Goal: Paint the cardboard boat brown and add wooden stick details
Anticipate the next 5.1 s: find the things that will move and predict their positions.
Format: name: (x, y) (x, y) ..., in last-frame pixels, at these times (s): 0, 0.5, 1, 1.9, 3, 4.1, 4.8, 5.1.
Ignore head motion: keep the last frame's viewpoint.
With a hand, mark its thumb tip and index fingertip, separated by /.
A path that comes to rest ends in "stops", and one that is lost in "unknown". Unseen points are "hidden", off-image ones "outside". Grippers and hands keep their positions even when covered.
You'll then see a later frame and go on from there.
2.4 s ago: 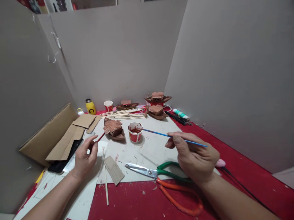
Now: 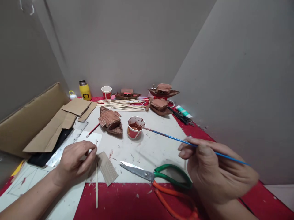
blue paintbrush: (193, 145) (159, 125) (143, 127) (146, 137) (137, 117) (94, 83) stops
red paper cup of brown paint: (136, 128) (136, 128) (136, 128) (135, 130) (121, 143) (96, 91) stops
left hand: (94, 150)/(97, 151) (92, 150)/(95, 151) (90, 148)/(93, 148) (93, 148)/(96, 150) (126, 157)/(120, 110) (98, 90)/(94, 88) (96, 94)/(93, 91) (96, 102)/(96, 102)
right hand: (193, 145)/(192, 141) (163, 122)/(159, 125) (146, 133)/(151, 109) (133, 139)/(138, 107) (138, 167)/(140, 110) unknown

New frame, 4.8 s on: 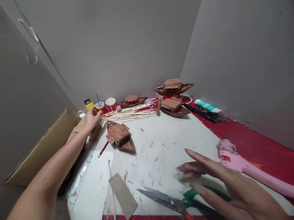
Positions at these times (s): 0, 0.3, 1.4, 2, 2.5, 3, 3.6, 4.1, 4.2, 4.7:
brown cardboard boat: (119, 136) (119, 136) (126, 149) (145, 161) (145, 166) stops
red pencil: (103, 149) (103, 149) (103, 149) (103, 149) (103, 149) (112, 140) (115, 143) (96, 128) (96, 136) (106, 142)
wooden stick: (112, 191) (112, 191) (112, 191) (112, 191) (112, 191) (112, 191) (112, 191) (112, 191) (112, 191) (106, 218)
left hand: (101, 111)/(98, 109) (102, 119)/(102, 118) (111, 123)/(114, 132) (116, 141)/(123, 147) (109, 141)/(109, 138) (106, 146)/(103, 134) (110, 149)/(114, 142) (96, 142)/(99, 134) (97, 141)/(98, 134) (110, 167)/(106, 173)
right hand: (192, 180)/(183, 151) (194, 182)/(186, 151) (194, 179)/(187, 150) (189, 158)/(188, 134) (202, 155)/(200, 132) (203, 166)/(203, 137) (198, 178)/(192, 148) (205, 186)/(194, 155) (202, 183)/(191, 154) (203, 184)/(190, 157)

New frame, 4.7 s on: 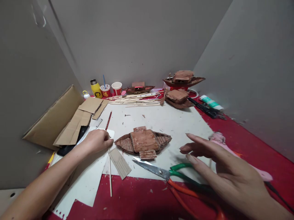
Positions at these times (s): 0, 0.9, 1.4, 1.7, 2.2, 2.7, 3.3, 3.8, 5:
wooden stick: (110, 168) (90, 146) (97, 160) (96, 162) (97, 158) (131, 194) (149, 181) (148, 181) (157, 187)
left hand: (111, 141)/(107, 144) (108, 124)/(106, 125) (117, 134)/(117, 133) (120, 137)/(120, 136) (115, 130)/(114, 126) (171, 186)/(157, 188) (163, 181)/(166, 188) (162, 181)/(163, 197) (167, 193)/(161, 208)
right hand: (191, 155)/(186, 134) (193, 151)/(193, 130) (184, 143)/(189, 119) (179, 142)/(182, 120) (194, 136)/(197, 117) (177, 201)/(162, 175) (185, 174)/(176, 165) (179, 175)/(177, 176) (165, 189)/(166, 190)

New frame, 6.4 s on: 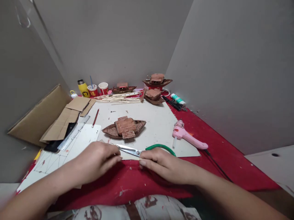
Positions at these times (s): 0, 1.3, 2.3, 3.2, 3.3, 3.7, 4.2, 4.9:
wooden stick: (130, 158) (125, 145) hidden (138, 173) (139, 174) (136, 170) (136, 164) (140, 163)
left hand: (122, 159)/(118, 164) (115, 139)/(114, 142) (131, 178)/(131, 178) (134, 175)/(128, 185) (136, 176)/(132, 187) (136, 172)/(131, 183) (135, 166)/(135, 176) (135, 164)/(139, 171)

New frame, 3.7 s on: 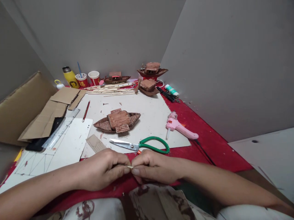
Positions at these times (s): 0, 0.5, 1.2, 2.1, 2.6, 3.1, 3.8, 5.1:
wooden stick: (130, 167) (130, 160) (135, 159) (145, 153) (150, 138) (132, 148) (158, 151) (143, 140)
left hand: (130, 169)/(125, 181) (130, 162)/(129, 173) (129, 162)/(134, 168) (145, 156)/(147, 152) (148, 143)/(145, 139) (124, 148)/(120, 157) (155, 151)/(147, 165) (141, 141)/(133, 151)
right hand: (133, 174)/(144, 186) (131, 162)/(140, 174) (138, 160)/(143, 173) (146, 160)/(147, 165) (154, 140)/(150, 149) (140, 152)/(144, 163) (170, 152)/(169, 169) (152, 144)/(148, 152)

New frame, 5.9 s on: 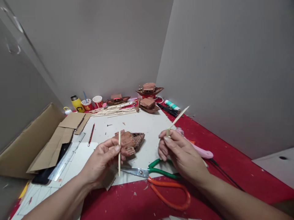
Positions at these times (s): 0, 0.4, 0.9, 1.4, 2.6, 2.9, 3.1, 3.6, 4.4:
wooden stick: (119, 153) (143, 168) (142, 164) (143, 166) (141, 179) (139, 169) (116, 158) (123, 168) (127, 169)
split wooden stick piece: (178, 118) (149, 133) (161, 125) (157, 126) (148, 133) (141, 138) (135, 145) (130, 181) (131, 181)
left hand: (123, 146)/(122, 147) (147, 172)/(142, 174) (140, 164)/(134, 173) (141, 169)/(140, 179) (136, 169)/(141, 176) (143, 169)/(142, 184) (124, 159)/(120, 175) (137, 176)/(133, 190) (138, 180)/(137, 189)
right hand: (163, 136)/(159, 138) (149, 159)/(146, 156) (155, 149)/(157, 157) (153, 151)/(156, 158) (149, 157)/(155, 165) (148, 159)/(150, 169) (154, 154)/(150, 168) (147, 166)/(148, 181) (143, 175)/(151, 192)

